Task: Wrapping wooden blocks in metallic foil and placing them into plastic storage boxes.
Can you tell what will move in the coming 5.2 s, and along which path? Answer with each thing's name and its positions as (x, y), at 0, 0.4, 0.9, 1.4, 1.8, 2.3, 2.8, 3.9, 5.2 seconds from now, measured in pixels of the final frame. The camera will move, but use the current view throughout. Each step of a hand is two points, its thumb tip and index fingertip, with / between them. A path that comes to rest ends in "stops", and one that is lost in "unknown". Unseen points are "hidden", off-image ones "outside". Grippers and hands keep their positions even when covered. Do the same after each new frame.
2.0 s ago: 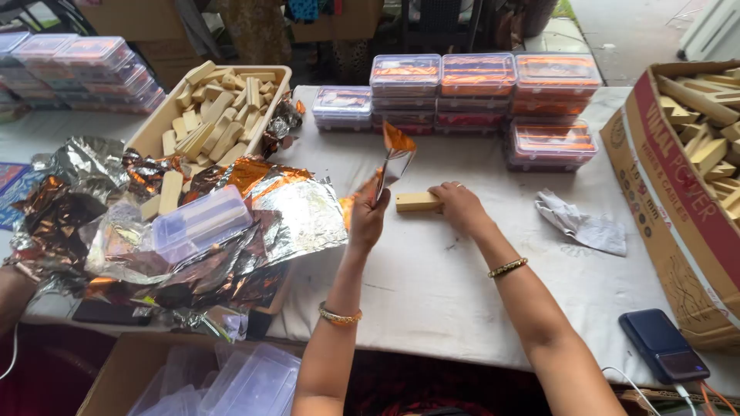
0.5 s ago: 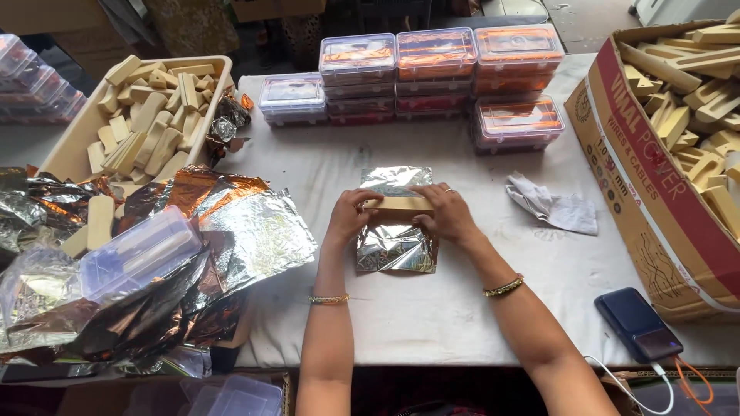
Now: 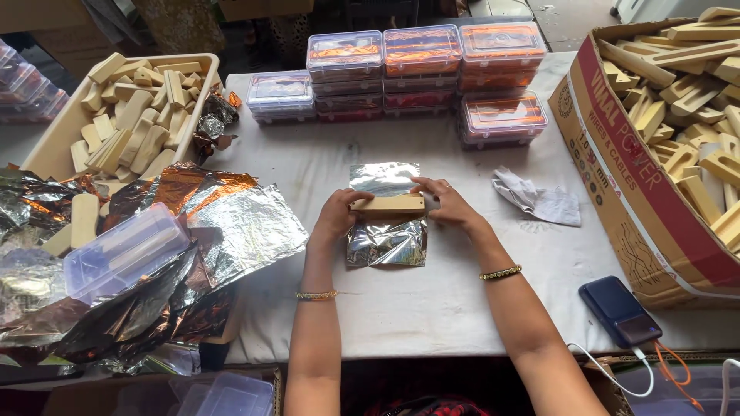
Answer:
wooden block: (387, 205) (387, 223) (385, 222) (389, 226) (391, 228) (391, 230) (391, 235) (382, 233) (395, 236)
orange and silver foil sheet: (386, 222) (386, 210) (386, 207) (389, 213) (389, 213) (389, 213) (389, 215) (389, 206) (393, 209)
left hand: (360, 215)/(372, 195) (358, 234)/(371, 215) (355, 234)/(370, 211) (363, 232)/(372, 214) (364, 233)/(372, 216) (363, 250)/(376, 208) (368, 277)/(381, 215) (372, 253)/(372, 221) (368, 231)/(363, 227)
right hand: (430, 217)/(410, 177) (437, 218)/(410, 182) (419, 239)/(404, 211) (425, 234)/(410, 216) (423, 226)/(415, 204) (418, 242)/(399, 219) (414, 249)/(398, 222) (399, 244)/(401, 238) (421, 235)/(425, 231)

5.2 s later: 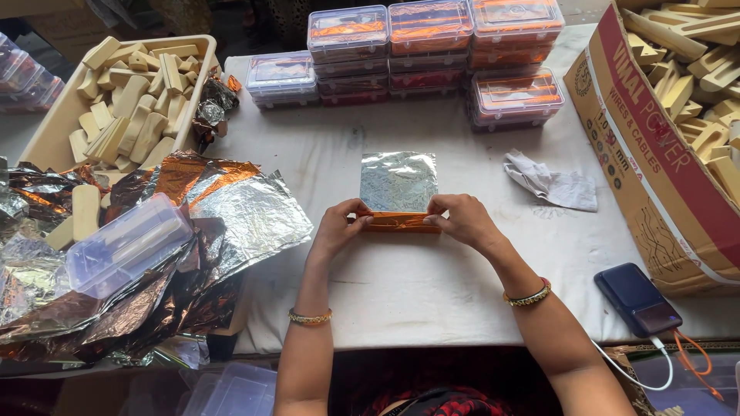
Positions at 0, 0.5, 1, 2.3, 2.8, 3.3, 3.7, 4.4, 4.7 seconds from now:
left hand: (373, 217)/(369, 213) (372, 217)/(365, 215) (375, 217)/(367, 214) (376, 220)/(373, 215) (376, 229)/(376, 225) (381, 232)/(387, 229) (382, 241)/(393, 231) (381, 231)/(384, 214) (386, 237)/(383, 217)
right hand: (427, 220)/(431, 217) (430, 214)/(435, 213) (433, 217)/(438, 216) (435, 225)/(440, 223) (435, 221)/(440, 219) (434, 223)/(434, 219) (439, 224)/(440, 221) (442, 230)/(439, 210) (435, 238)/(437, 211)

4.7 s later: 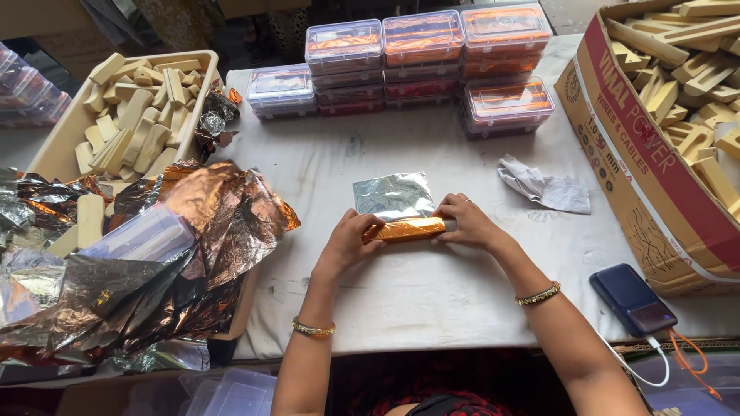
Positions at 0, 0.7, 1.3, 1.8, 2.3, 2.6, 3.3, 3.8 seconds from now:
wooden block: (407, 229) (405, 227) (403, 224) (402, 219) (400, 217) (397, 212) (393, 206) (391, 204)
left hand: (384, 244)/(382, 225) (382, 242)/(379, 226) (380, 232)/(379, 221) (379, 223)/(381, 216) (380, 229)/(378, 216) (375, 215)/(375, 211) (382, 225)/(372, 210) (364, 204)/(365, 203)
right hand: (432, 245)/(434, 219) (432, 245)/(429, 213) (429, 218)/(432, 214) (423, 208)/(426, 205) (425, 218)/(425, 206) (419, 200)/(419, 198) (414, 211)/(424, 198) (423, 207)/(418, 188)

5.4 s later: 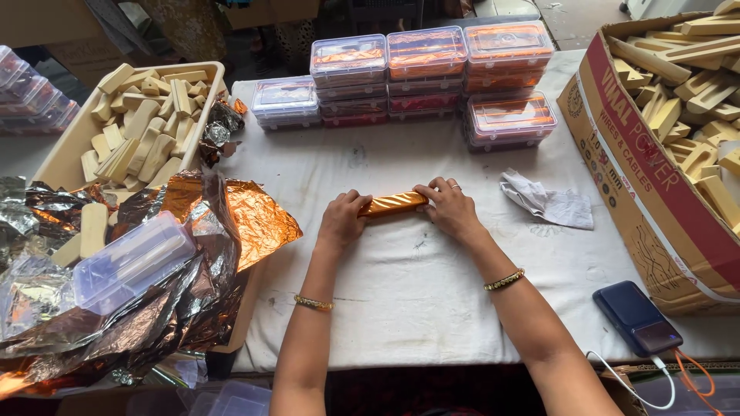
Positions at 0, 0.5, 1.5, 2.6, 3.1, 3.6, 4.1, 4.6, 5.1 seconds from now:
clear plastic box with red sticker: hidden hidden hidden hidden hidden (405, 188) (427, 190) (410, 231) (394, 202)
left hand: (369, 219)/(370, 197) (370, 218)/(370, 196) (379, 216)/(372, 182) (379, 214)/(376, 189) (376, 204)/(372, 180) (357, 199)/(351, 163) (385, 207)/(379, 197) (388, 236)/(385, 180) (378, 215)/(348, 165)

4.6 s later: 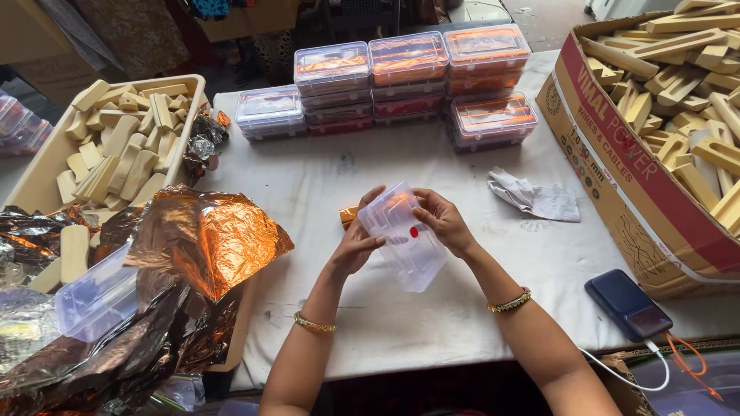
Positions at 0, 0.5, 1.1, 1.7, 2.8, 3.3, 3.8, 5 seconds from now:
wooden block: (376, 210) (376, 210) (376, 210) (376, 210) (375, 210) (375, 200) (373, 204) (451, 235)
orange and silver foil sheet: (376, 210) (376, 210) (376, 210) (376, 210) (375, 210) (375, 200) (373, 204) (453, 235)
clear plastic box with red sticker: (405, 236) (387, 208) (427, 227) (406, 271) (411, 286) stops
left hand: (384, 242)/(377, 187) (373, 222)/(340, 175) (377, 250)/(380, 196) (366, 248)/(371, 229) (366, 215)/(340, 201) (370, 214)/(351, 185) (374, 219)/(352, 183) (387, 334)/(422, 255)
right hand: (414, 210)/(406, 195) (405, 239)/(405, 196) (463, 186)/(461, 183) (413, 215)/(407, 188) (395, 218)/(389, 197) (393, 210)/(391, 198) (394, 212)/(391, 201) (484, 246)/(493, 215)

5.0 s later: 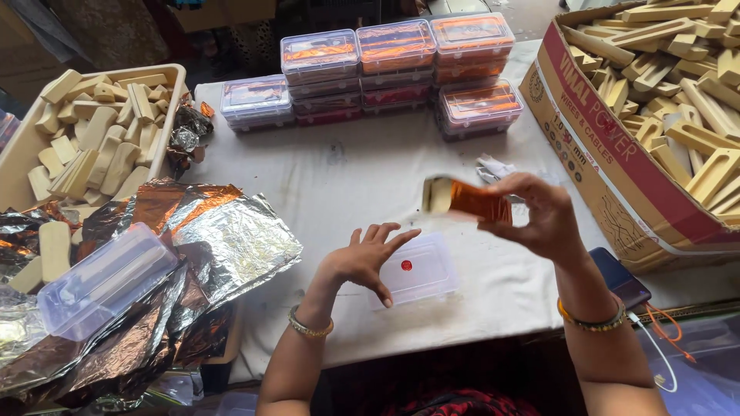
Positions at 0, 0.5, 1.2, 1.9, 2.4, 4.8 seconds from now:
wooden block: (466, 201) (451, 289) (400, 265) (403, 273) (411, 253) (517, 153)
orange and silver foil sheet: (468, 201) (452, 288) (400, 265) (403, 273) (411, 253) (517, 153)
clear plastic box with red sticker: (410, 272) (410, 260) (407, 255) (414, 257) (422, 236) (514, 143)
left hand: (387, 314)/(420, 235) (400, 287)/(411, 206) (403, 245)/(385, 178) (394, 246)/(403, 235) (389, 230)/(392, 202) (392, 233)/(391, 206)
right hand: (487, 220)/(497, 188) (474, 281)/(470, 256) (426, 264)/(418, 251) (426, 280)/(420, 263) (437, 255)/(424, 239) unknown

